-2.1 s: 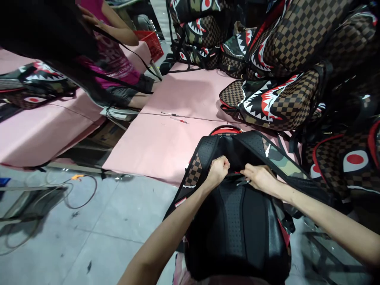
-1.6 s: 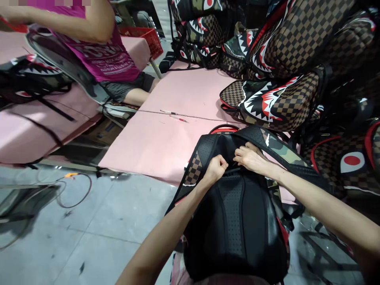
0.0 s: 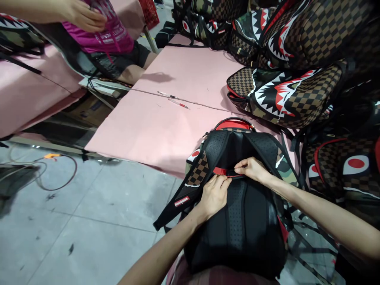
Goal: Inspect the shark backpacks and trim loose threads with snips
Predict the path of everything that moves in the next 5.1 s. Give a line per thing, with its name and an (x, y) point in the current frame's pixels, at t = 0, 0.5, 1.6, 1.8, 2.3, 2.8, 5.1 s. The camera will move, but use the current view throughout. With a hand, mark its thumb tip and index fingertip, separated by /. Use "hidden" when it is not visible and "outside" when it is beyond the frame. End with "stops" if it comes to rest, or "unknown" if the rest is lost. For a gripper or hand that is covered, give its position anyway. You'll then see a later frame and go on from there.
checkered camo shark backpack: (236, 201) (235, 204) (236, 204) (236, 204) (236, 204) (232, 200) (117, 125)
small black thread snips: hidden hidden hidden hidden hidden (338, 208) (281, 183)
left hand: (226, 187)/(232, 182) (228, 170)/(234, 170) (226, 165)/(226, 166) (226, 163)/(227, 165) (233, 173)/(235, 164) (215, 171)/(216, 156) (89, 161)/(88, 147)
right hand: (237, 171)/(235, 172) (238, 171)/(236, 172) (237, 170)/(238, 172) (238, 170)/(238, 173) (252, 173)/(251, 164) (312, 203)/(300, 216) (268, 177)/(265, 177)

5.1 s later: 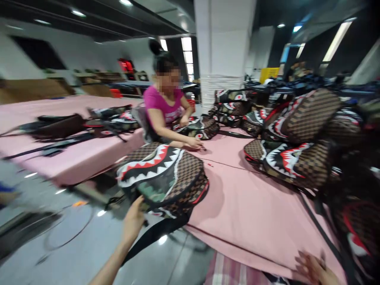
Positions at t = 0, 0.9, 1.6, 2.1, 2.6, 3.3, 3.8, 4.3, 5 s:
checkered camo shark backpack: (288, 161) (284, 163) (271, 223) (248, 210) (247, 209) (246, 208) (274, 209) (300, 204) (251, 171)
small black thread snips: (322, 260) (349, 269) outside (316, 258) (316, 263) (323, 278) hidden hidden hidden
left hand: (143, 210)/(146, 197) (310, 171)/(307, 161) (269, 233)/(272, 222) (236, 252)/(239, 240) (220, 249)/(210, 223) (211, 241)/(214, 234) (237, 218)/(247, 219) (284, 213)/(299, 229) (213, 185)/(217, 188)
right hand: (304, 248)/(300, 248) (340, 257)/(326, 251) (368, 239)/(344, 223) (306, 254)/(291, 245) (306, 258)/(293, 248) (311, 268)/(297, 265) (357, 234)/(343, 232) unknown

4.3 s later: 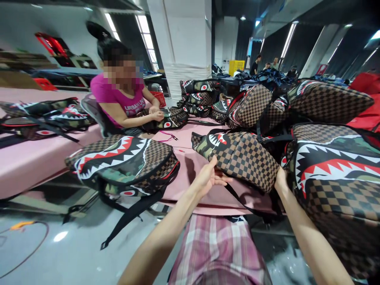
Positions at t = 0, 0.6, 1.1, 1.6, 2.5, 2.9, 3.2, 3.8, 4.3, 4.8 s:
checkered camo shark backpack: (239, 158) (212, 142) (220, 145) (220, 200) (220, 203) (219, 202) (220, 200) (222, 196) (217, 195) (216, 198)
small black thread snips: hidden hidden hidden (258, 236) (238, 170) (239, 174) (242, 172) (247, 172) (254, 162) (248, 166)
left hand: (217, 157)/(227, 165) (172, 154)/(174, 153) (179, 155)/(182, 156) (188, 232)/(187, 233) (209, 183)/(211, 179) (236, 187)/(234, 186) (239, 186)/(230, 182) (232, 186)/(231, 186) (225, 184)/(223, 188) (227, 184)/(225, 190)

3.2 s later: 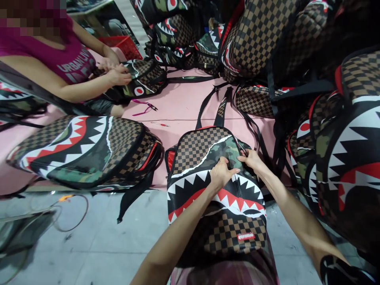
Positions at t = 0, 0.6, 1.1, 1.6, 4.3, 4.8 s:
checkered camo shark backpack: (215, 188) (216, 186) (210, 186) (207, 191) (201, 197) (200, 200)
small black thread snips: (243, 150) (249, 152) (261, 133) (252, 138) stops
left hand: (238, 169)/(228, 164) (230, 170)/(228, 168) (219, 171)/(218, 175) (221, 172)/(219, 177) (215, 186)/(220, 171) (224, 184)/(227, 172)
right hand: (236, 157)/(242, 157) (241, 160)/(246, 160) (248, 138)/(249, 138) (234, 186)/(229, 179) unknown

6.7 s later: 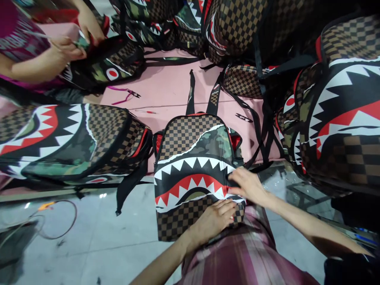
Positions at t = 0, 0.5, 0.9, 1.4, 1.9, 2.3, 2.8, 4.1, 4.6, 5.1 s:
checkered camo shark backpack: (199, 174) (199, 172) (199, 172) (199, 171) (200, 174) (203, 175) (207, 177) (205, 179) (203, 184) (203, 180)
small black thread snips: (243, 118) (243, 118) (243, 118) (243, 118) (243, 118) (243, 118) (243, 118) (241, 158) (235, 161) (235, 159)
left hand: (234, 223)/(239, 213) (234, 229)/(240, 211) (235, 229)/(240, 212) (238, 226)/(238, 201) (171, 151)/(167, 144) (169, 151)/(161, 149) (168, 153)/(164, 156) (225, 162)/(226, 159) unknown
right hand: (227, 184)/(229, 171) (234, 190)/(233, 192) (226, 143)/(228, 145) (228, 154)/(220, 148) (233, 144)/(232, 148) (234, 153)/(235, 154) (240, 148)/(237, 152) (241, 161)/(240, 157) (238, 163)/(236, 161) (235, 160)/(235, 159)

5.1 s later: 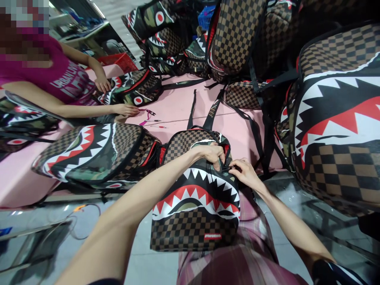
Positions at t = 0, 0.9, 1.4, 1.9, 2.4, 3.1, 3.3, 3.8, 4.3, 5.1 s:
checkered camo shark backpack: (196, 188) (196, 186) (197, 186) (197, 185) (198, 184) (199, 185) (200, 185) (196, 185) (193, 185) (193, 206)
small black thread snips: (230, 169) (231, 166) (231, 165) (237, 164) (245, 166) (230, 165) (231, 165) (251, 161) hidden hidden
left hand: (219, 170)/(221, 167) (220, 169)/(222, 167) (220, 168)/(222, 167) (220, 167)/(223, 165) (230, 164)/(226, 166) (223, 162)/(222, 167) (223, 162)/(223, 167) (195, 169)/(199, 167) (156, 165)/(162, 169) (176, 184)/(173, 187)
right hand: (229, 170)/(229, 168) (231, 167)/(231, 165) (229, 168)/(230, 166) (242, 160)/(239, 159) (243, 168)/(244, 165) (233, 166)/(230, 164) (233, 166)/(230, 164) (245, 162)/(246, 157) (224, 159)/(228, 159) unknown

